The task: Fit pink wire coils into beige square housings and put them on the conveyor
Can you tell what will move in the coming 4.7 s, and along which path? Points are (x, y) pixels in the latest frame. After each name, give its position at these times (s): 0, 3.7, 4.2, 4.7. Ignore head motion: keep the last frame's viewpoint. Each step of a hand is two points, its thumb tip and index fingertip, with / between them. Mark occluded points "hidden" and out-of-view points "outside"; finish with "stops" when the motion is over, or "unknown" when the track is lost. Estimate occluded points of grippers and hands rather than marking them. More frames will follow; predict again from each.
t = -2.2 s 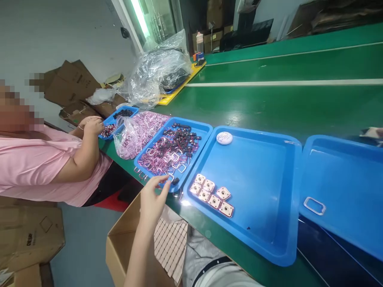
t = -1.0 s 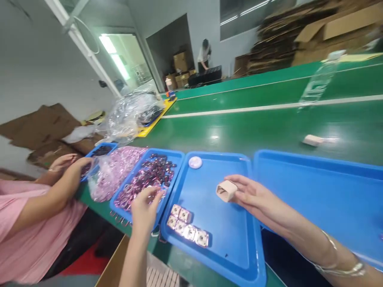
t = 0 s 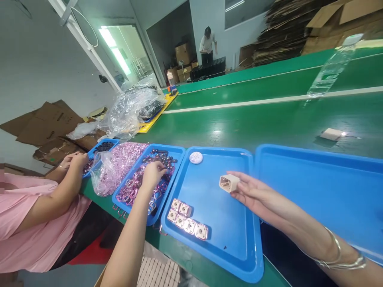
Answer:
beige square housing: (229, 183) hidden hidden (262, 217)

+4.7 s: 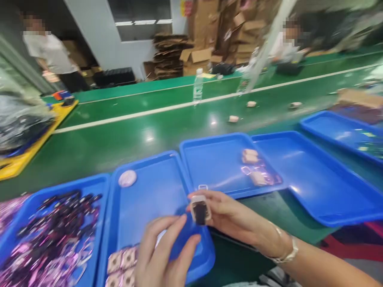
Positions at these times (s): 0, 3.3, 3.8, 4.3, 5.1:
beige square housing: (200, 210) (205, 132) stops
beige square housing: hidden outside (154, 244) (154, 207) (157, 193)
right hand: (201, 204)/(187, 198) (161, 257)/(153, 243) unknown

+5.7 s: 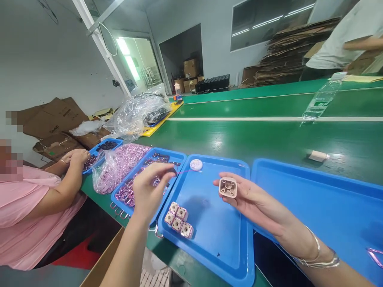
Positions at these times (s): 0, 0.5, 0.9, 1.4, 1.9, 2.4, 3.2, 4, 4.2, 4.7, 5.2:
beige square housing: (228, 187) (226, 189) (226, 191) (223, 193) (218, 195) (218, 195) (215, 197) (236, 165) (265, 150) (281, 158) (281, 158)
beige square housing: (182, 214) (182, 214) (182, 214) (182, 214) (182, 214) (182, 214) (182, 214) (182, 214) (182, 214) (182, 214) (188, 204)
black insert with wires: (175, 170) (209, 198) (219, 194) (217, 194) (216, 203) (215, 197) (211, 197) (231, 163) hidden hidden hidden
left hand: (171, 170)/(170, 165) (206, 202)/(213, 193) (213, 203)/(222, 192) (213, 204)/(223, 196) (219, 211)/(219, 203) (223, 208)/(218, 200) (210, 203)/(216, 204) (191, 199)/(182, 184) (154, 195)/(152, 191) (152, 188)/(154, 181) (155, 170)/(155, 170)
right hand: (233, 183)/(222, 173) (232, 185)/(220, 176) (229, 185)/(220, 177) (228, 187)/(217, 177) (225, 190)/(214, 181) (222, 192)/(214, 182) (221, 194)/(214, 182) (238, 165)/(238, 159) (262, 145)/(274, 147) (180, 217)/(178, 203) (192, 212)/(188, 203)

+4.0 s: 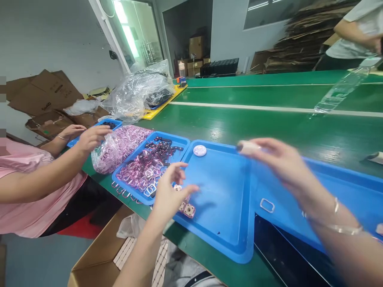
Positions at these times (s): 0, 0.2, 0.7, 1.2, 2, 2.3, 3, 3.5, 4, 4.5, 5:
beige square housing: (248, 148) (276, 136) (296, 143) (296, 143) (296, 143) (296, 143) (296, 143) (296, 143) hidden hidden hidden
beige square housing: (184, 194) (184, 194) (184, 194) (190, 186) (229, 179) (227, 181) (224, 184) (225, 185) (225, 181) (222, 184) (219, 186)
black insert with wires: hidden hidden hidden hidden (219, 203) (221, 193) (214, 175) (218, 180) (217, 179) (219, 186) (217, 186)
left hand: (196, 181)/(187, 166) (157, 176)/(154, 172) (153, 170)/(155, 164) (156, 153)/(156, 153) (231, 219)/(235, 200) (232, 204)/(232, 190) (223, 183)/(215, 174) (230, 182)/(221, 174) (228, 182)/(220, 175) (230, 193)/(227, 184) (213, 187)/(223, 180)
right hand: (248, 149)/(247, 144) (272, 131)/(285, 134) (182, 198)/(180, 185) (194, 194)/(191, 185) (227, 181)/(223, 169) (226, 183)/(220, 171) (225, 185)/(221, 174) (226, 186)/(224, 172) (225, 186)/(222, 172) stops

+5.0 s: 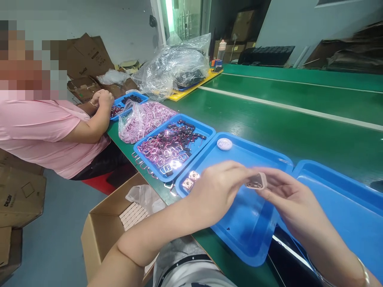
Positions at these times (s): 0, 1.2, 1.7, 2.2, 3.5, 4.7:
beige square housing: (257, 181) (256, 180) (265, 171) outside stops
beige square housing: (204, 186) (204, 186) (204, 186) (204, 186) (268, 184) (252, 187)
black insert with wires: (254, 181) (252, 179) (257, 169) hidden hidden hidden
black insert with wires: hidden hidden hidden hidden (242, 203) (241, 193)
left hand: (250, 180)/(263, 176) (253, 183)/(258, 185) (246, 201)/(248, 181) (166, 149)/(167, 145) (241, 217)/(254, 198) (246, 201)/(246, 197)
right hand: (254, 186)/(253, 170) (252, 186)/(252, 170) (271, 175)/(269, 163) unknown

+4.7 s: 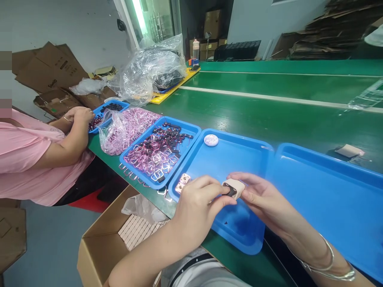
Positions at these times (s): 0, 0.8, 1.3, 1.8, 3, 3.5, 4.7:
beige square housing: (234, 188) (230, 199) (277, 164) (329, 125) stops
beige square housing: (206, 203) (206, 203) (206, 203) (206, 203) (235, 180) (236, 179) (245, 176)
left hand: (235, 198)/(234, 194) (245, 210)/(224, 185) (164, 188)/(164, 188) unknown

